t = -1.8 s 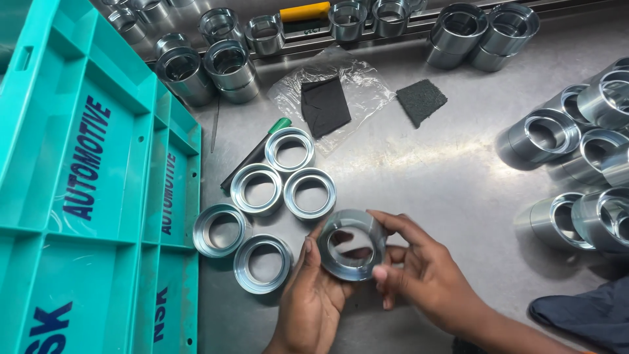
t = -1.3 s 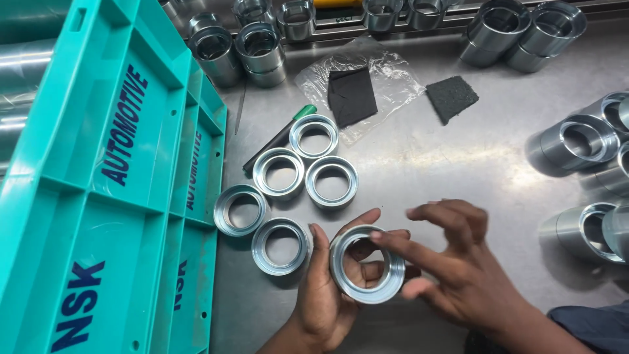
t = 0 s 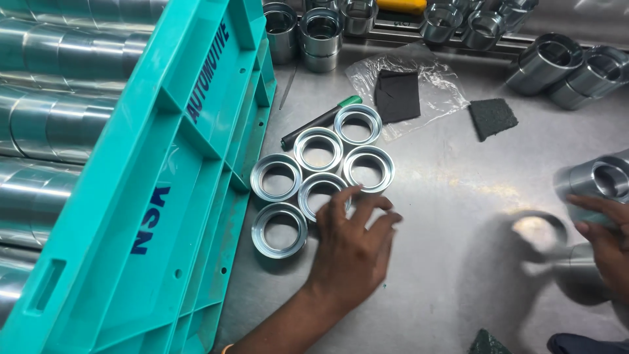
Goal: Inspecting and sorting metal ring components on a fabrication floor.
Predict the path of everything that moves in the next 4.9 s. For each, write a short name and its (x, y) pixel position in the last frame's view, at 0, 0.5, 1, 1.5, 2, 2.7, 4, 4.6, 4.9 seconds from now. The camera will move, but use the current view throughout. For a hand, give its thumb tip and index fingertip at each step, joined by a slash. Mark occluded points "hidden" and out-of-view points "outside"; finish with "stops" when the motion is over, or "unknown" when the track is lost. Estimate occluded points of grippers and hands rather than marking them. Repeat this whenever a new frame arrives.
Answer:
shiny steel ring: hidden (447, 257) (445, 260) (443, 262) (419, 248) (403, 257) (378, 215) stops
shiny steel ring: hidden hidden hidden hidden hidden hidden (466, 257) (449, 271) (445, 271)
left hand: (391, 239)/(397, 220) (450, 284)/(442, 277) (457, 305)/(443, 276) (454, 301)/(440, 281) (401, 243)/(418, 244) (352, 215)/(408, 223) (429, 265)/(399, 213) (457, 312)/(448, 285) (451, 315)/(441, 286)
right hand: (576, 228)/(573, 210) (450, 254)/(438, 225) (437, 252)/(419, 231) (438, 258)/(422, 227) (435, 249)/(415, 234) (428, 289)/(416, 246) (494, 276)/(473, 227) (436, 263)/(427, 234) (434, 262)/(421, 244)

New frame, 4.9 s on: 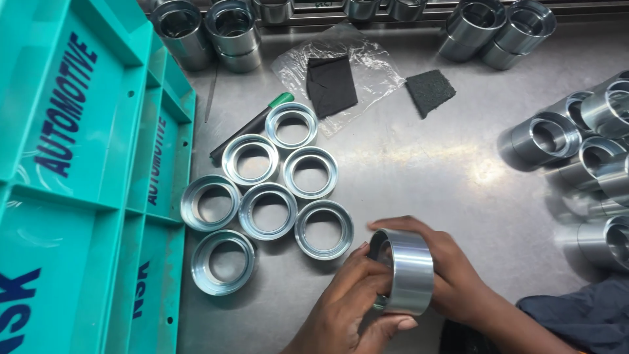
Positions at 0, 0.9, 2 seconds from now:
shiny steel ring: (402, 271) (400, 270) (338, 267)
left hand: (414, 322)/(402, 287) (396, 305)/(402, 285) (276, 234)/(342, 217)
right hand: (389, 265)/(374, 246) (387, 258)/(367, 235) (361, 331)/(356, 299)

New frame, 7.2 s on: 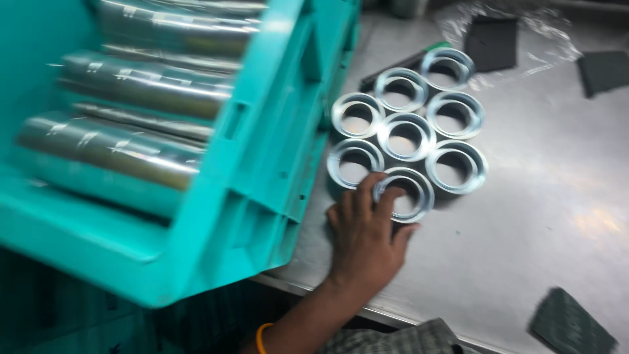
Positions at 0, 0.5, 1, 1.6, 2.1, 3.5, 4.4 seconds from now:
shiny steel ring: hidden hidden hidden outside (521, 206) (478, 186) (465, 212)
left hand: (414, 232)/(398, 193) (419, 234)/(410, 194) (441, 232)/(450, 167) (492, 214)/(489, 169) (537, 236)/(518, 225) (435, 173)/(461, 178) (419, 158)/(484, 180)

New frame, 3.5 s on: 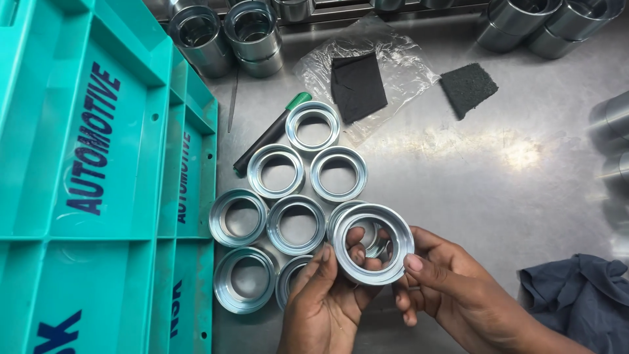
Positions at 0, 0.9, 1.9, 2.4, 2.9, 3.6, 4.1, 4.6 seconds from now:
shiny steel ring: (347, 216) (347, 216) (393, 212) (350, 154) (331, 139) (343, 152) (345, 137) hidden
shiny steel ring: (295, 282) (295, 282) (310, 293) (328, 262) outside outside hidden hidden
shiny steel ring: (372, 244) (364, 295) (298, 292) (322, 262) hidden outside hidden hidden
left hand: (325, 249)/(356, 236) (294, 253)/(374, 240) (349, 310)/(305, 261) (352, 289)/(361, 244) unknown
right hand: (411, 255)/(385, 243) outside/(361, 280) (402, 261)/(397, 237) (351, 210)/(336, 176) (336, 192)/(326, 162) (345, 208)/(340, 177) (356, 154)/(357, 131) unknown

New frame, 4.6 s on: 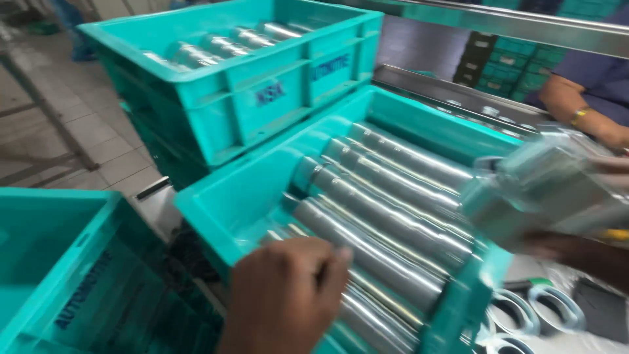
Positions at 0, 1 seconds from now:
left hand: (344, 250)/(314, 276) (362, 291)/(319, 273)
right hand: (505, 236)/(489, 199) (566, 307)/(559, 275)

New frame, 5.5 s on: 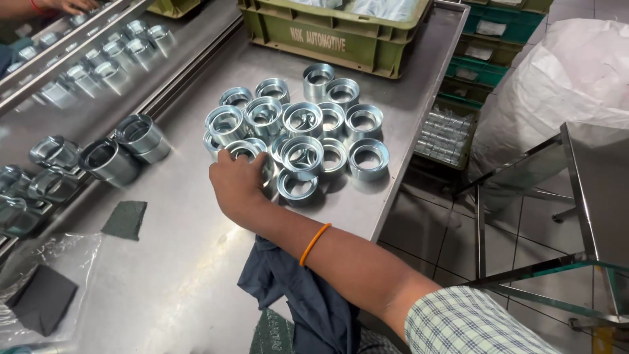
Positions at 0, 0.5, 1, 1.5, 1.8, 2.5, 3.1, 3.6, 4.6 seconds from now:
shiny steel ring: (243, 156) outside outside outside outside outside outside outside outside
right hand: (229, 183)/(226, 179) outside outside outside outside outside outside outside (201, 218)/(201, 167)

